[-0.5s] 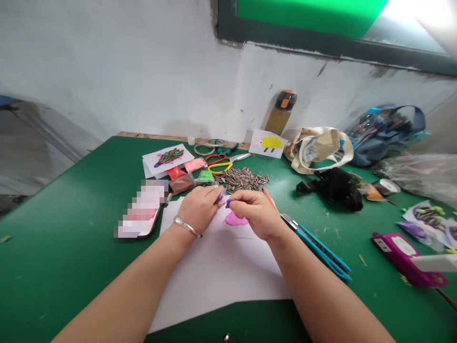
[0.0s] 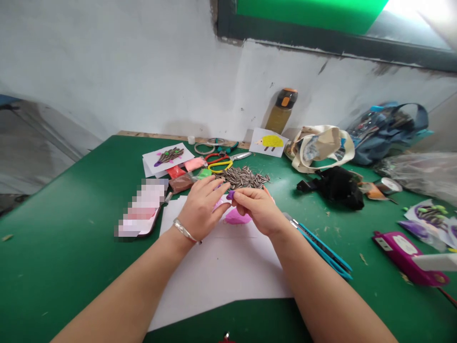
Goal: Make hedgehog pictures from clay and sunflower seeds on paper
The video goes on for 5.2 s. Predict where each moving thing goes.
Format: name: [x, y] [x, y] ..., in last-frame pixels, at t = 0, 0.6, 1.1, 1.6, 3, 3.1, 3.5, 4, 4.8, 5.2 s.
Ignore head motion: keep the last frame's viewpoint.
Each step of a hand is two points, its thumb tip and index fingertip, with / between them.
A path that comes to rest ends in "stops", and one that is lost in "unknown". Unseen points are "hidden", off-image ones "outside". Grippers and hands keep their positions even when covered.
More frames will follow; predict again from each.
left hand: [229, 202]/[231, 186] [230, 203]/[233, 194] [212, 190]/[212, 181] [212, 190]/[213, 183] [213, 189]/[216, 185] [212, 189]/[215, 186] [210, 188]/[213, 187] [218, 192]/[221, 187] [220, 196]/[224, 187] [222, 199]/[226, 190]
right hand: [234, 195]/[232, 202] [232, 197]/[230, 200] [235, 187]/[231, 190] [223, 186]/[222, 190] [223, 180]/[224, 184] [225, 177]/[224, 182] [223, 187]/[227, 188] [230, 198]/[223, 195] [229, 199]/[221, 194] [227, 202]/[220, 202]

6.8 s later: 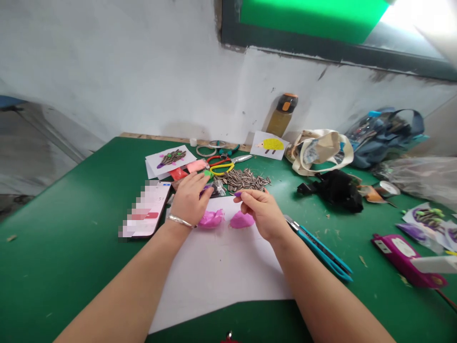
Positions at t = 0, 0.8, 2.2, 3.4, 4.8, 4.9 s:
bag of purple clay: [209, 189] [200, 189] stops
bag of bright pink clay: [211, 219] [212, 203] [183, 201] stops
left hand: [212, 188]/[213, 178] [229, 199]/[228, 193] [236, 204]/[232, 204] [228, 204]/[222, 209] [225, 224]/[216, 220] [224, 224]/[214, 220]
right hand: [242, 194]/[236, 196] [238, 200]/[235, 202] [234, 207]/[228, 206] [238, 204]/[231, 203] [251, 223]/[241, 214] [251, 223]/[241, 214]

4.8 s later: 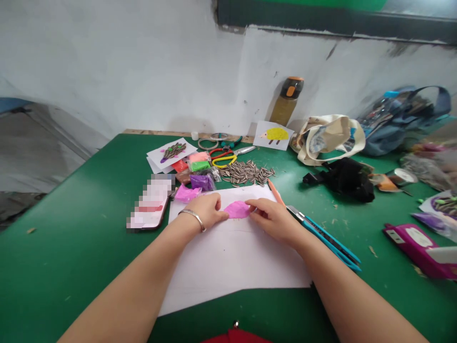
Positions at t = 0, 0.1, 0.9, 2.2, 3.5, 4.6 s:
left hand: [227, 215]/[219, 212] [227, 215]/[216, 212] [216, 218]/[223, 220] [213, 216]/[220, 220] [217, 219]/[223, 220] [217, 221]/[224, 217]
right hand: [254, 214]/[243, 205] [254, 214]/[243, 205] [248, 225]/[228, 215] [235, 229]/[221, 219] [239, 227]/[224, 217] [236, 237]/[229, 233]

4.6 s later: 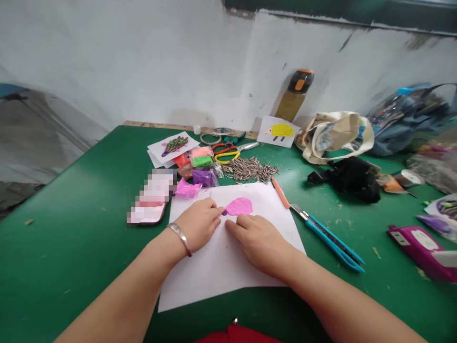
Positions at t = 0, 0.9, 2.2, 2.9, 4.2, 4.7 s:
left hand: [219, 218]/[226, 213] [221, 222]/[224, 220] [220, 220]/[224, 218] [219, 218]/[224, 216] [222, 230]/[227, 208] [221, 229]/[226, 208]
right hand: [239, 234]/[231, 230] [240, 233]/[232, 230] [240, 231]/[227, 219] [239, 231]/[227, 221] [237, 218]/[229, 218] [235, 215]/[234, 220]

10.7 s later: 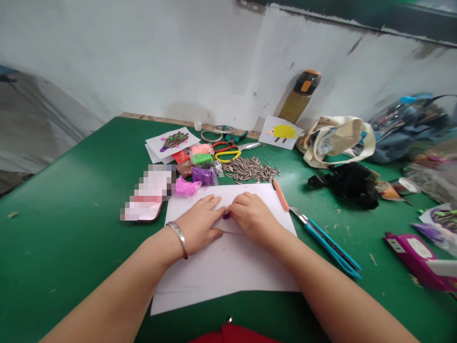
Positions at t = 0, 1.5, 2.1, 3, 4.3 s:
right hand: [232, 212]/[230, 216] [242, 203]/[238, 207] [246, 199]/[241, 199] [247, 213]/[240, 213] [235, 212]/[233, 217]

